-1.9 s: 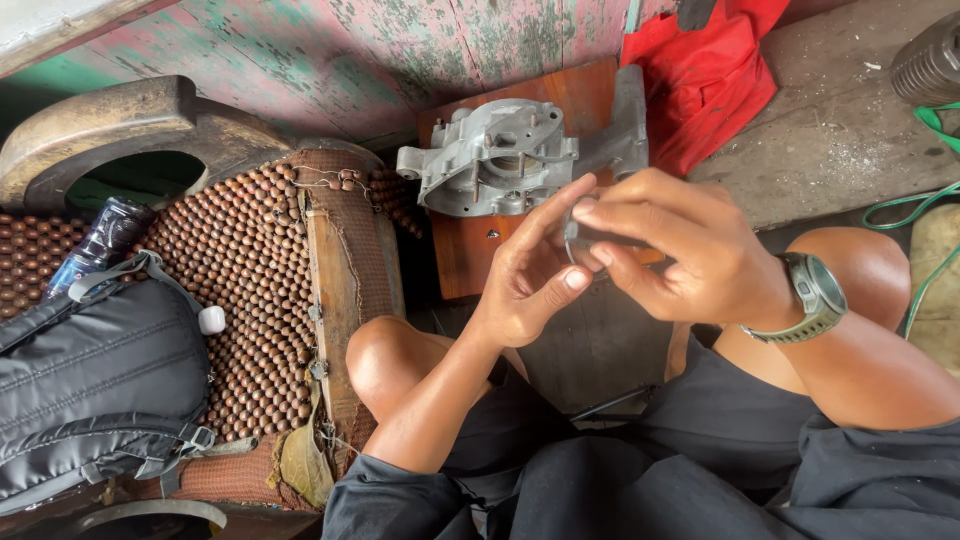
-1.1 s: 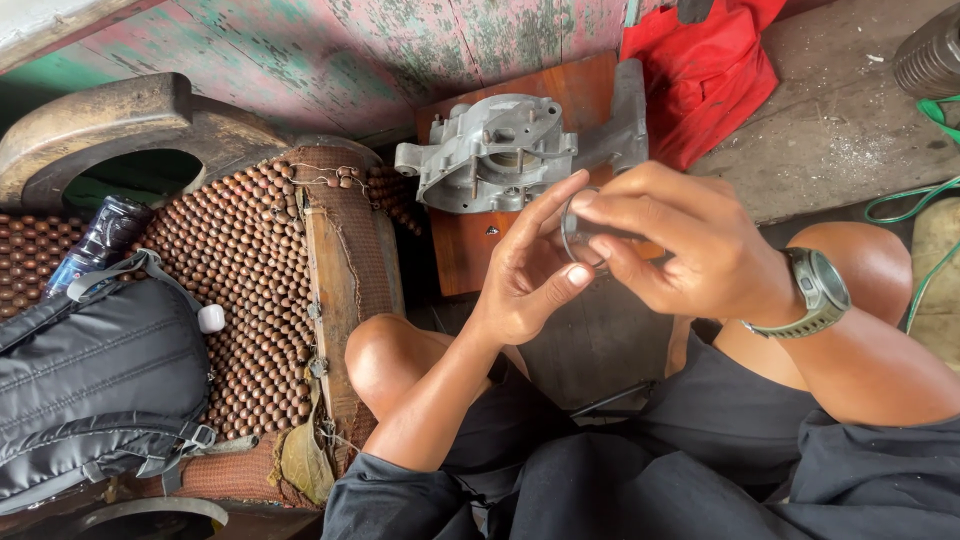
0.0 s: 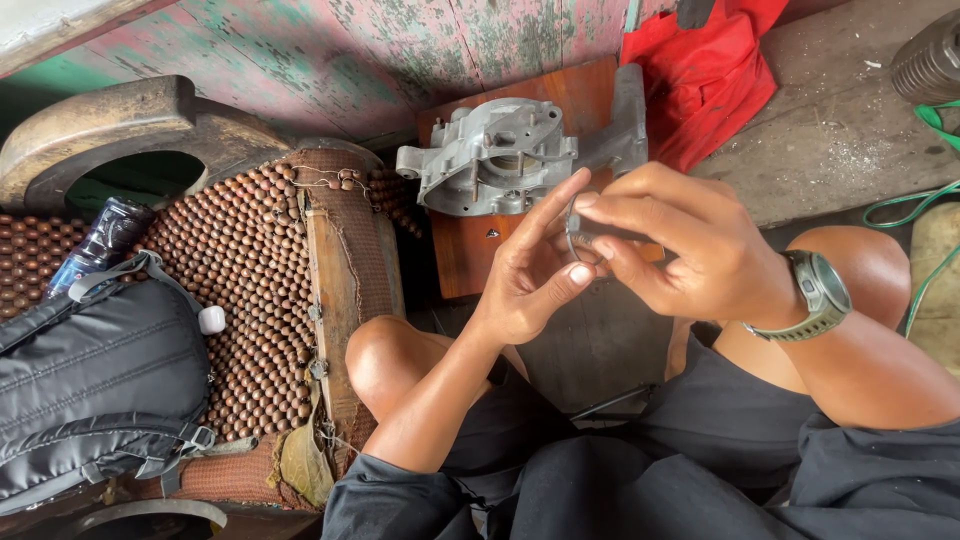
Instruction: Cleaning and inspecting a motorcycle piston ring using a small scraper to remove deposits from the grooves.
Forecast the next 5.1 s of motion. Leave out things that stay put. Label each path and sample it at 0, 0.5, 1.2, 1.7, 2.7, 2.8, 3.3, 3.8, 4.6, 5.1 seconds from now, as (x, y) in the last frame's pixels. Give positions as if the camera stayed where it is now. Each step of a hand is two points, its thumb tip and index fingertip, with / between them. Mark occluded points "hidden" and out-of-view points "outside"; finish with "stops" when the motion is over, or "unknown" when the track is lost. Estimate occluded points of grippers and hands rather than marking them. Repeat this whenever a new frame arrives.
left hand: (591, 270)/(581, 178) (568, 259)/(575, 172) (575, 261)/(580, 179) (577, 264)/(578, 177) (584, 267)/(583, 185) stops

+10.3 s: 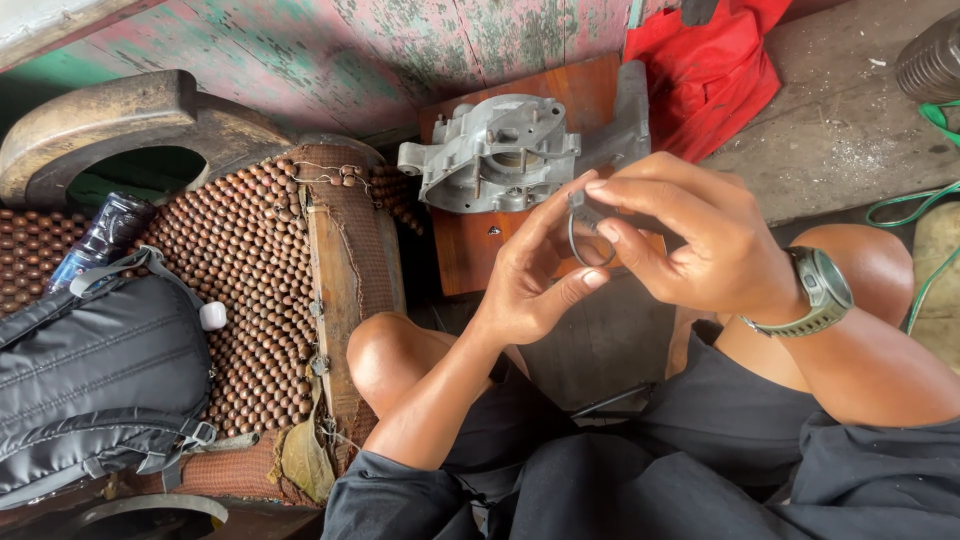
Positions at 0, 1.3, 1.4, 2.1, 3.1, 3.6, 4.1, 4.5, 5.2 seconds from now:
left hand: (606, 273)/(588, 179) (593, 266)/(589, 177) (594, 265)/(590, 177) (597, 270)/(593, 181) (599, 274)/(592, 184) (600, 273)/(596, 188) (599, 275)/(593, 189) (600, 251)/(594, 170) (599, 257)/(595, 175)

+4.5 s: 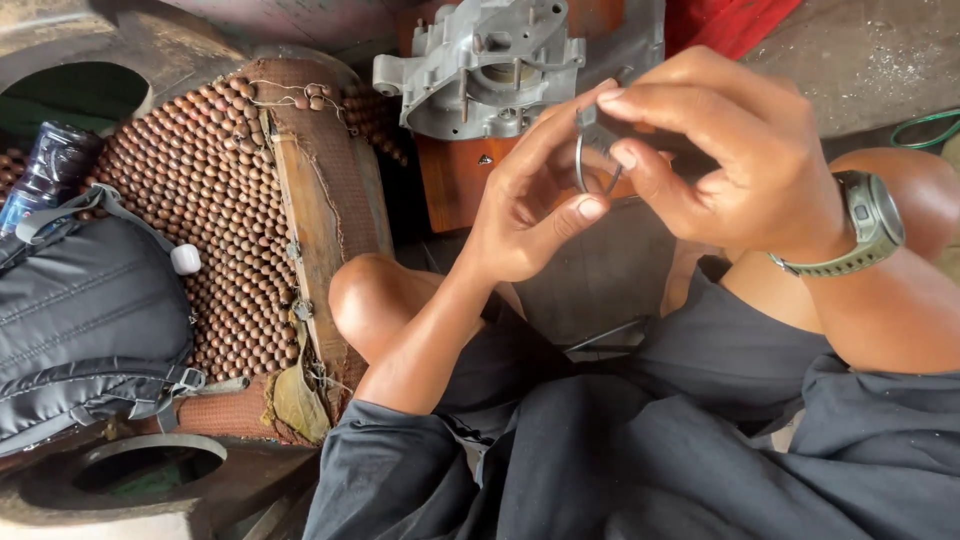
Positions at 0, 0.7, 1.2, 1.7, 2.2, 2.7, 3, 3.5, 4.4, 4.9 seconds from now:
flat gray metal scraper: (657, 141) (649, 146) (654, 144) (655, 157) (662, 149) (664, 145) (666, 146) (661, 153) (672, 141) (736, 72)
left hand: (606, 196)/(602, 96) (605, 203)/(603, 102) (603, 204)/(598, 103) (609, 209)/(605, 111) (607, 211)/(604, 116) (603, 219)/(584, 118) (606, 211)/(600, 100) (602, 211)/(600, 107) (600, 208)/(607, 103) (582, 193)/(607, 101)
right hand: (622, 136)/(616, 104) (617, 141)/(614, 111) (617, 139)/(610, 104) (616, 152)/(610, 125) (621, 146)/(611, 116) (628, 137)/(613, 110) (628, 138)/(614, 112) (618, 164)/(602, 131) (619, 150)/(603, 135) (690, 99)/(645, 81)

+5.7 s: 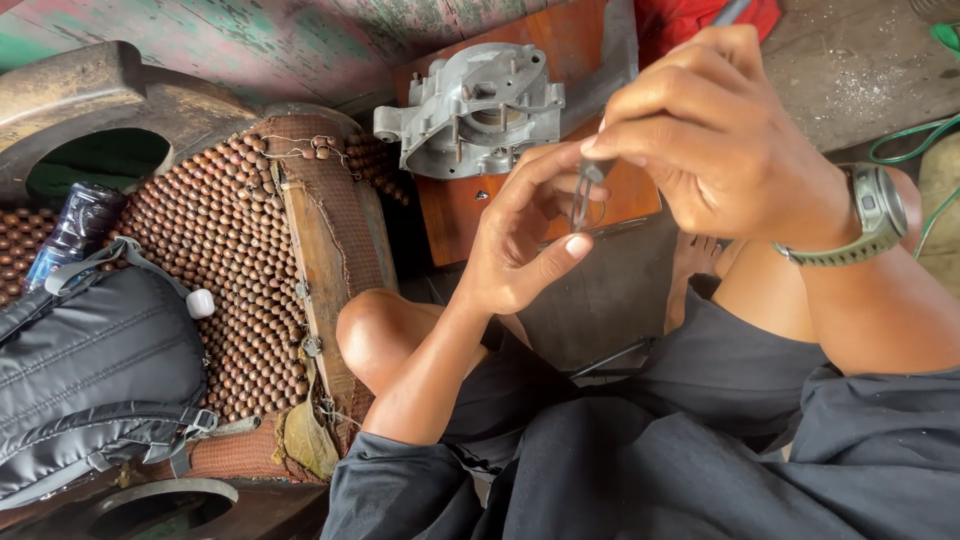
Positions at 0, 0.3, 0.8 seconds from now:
right hand: (617, 139)/(590, 147) (618, 139)/(595, 161) (623, 147)/(592, 174)

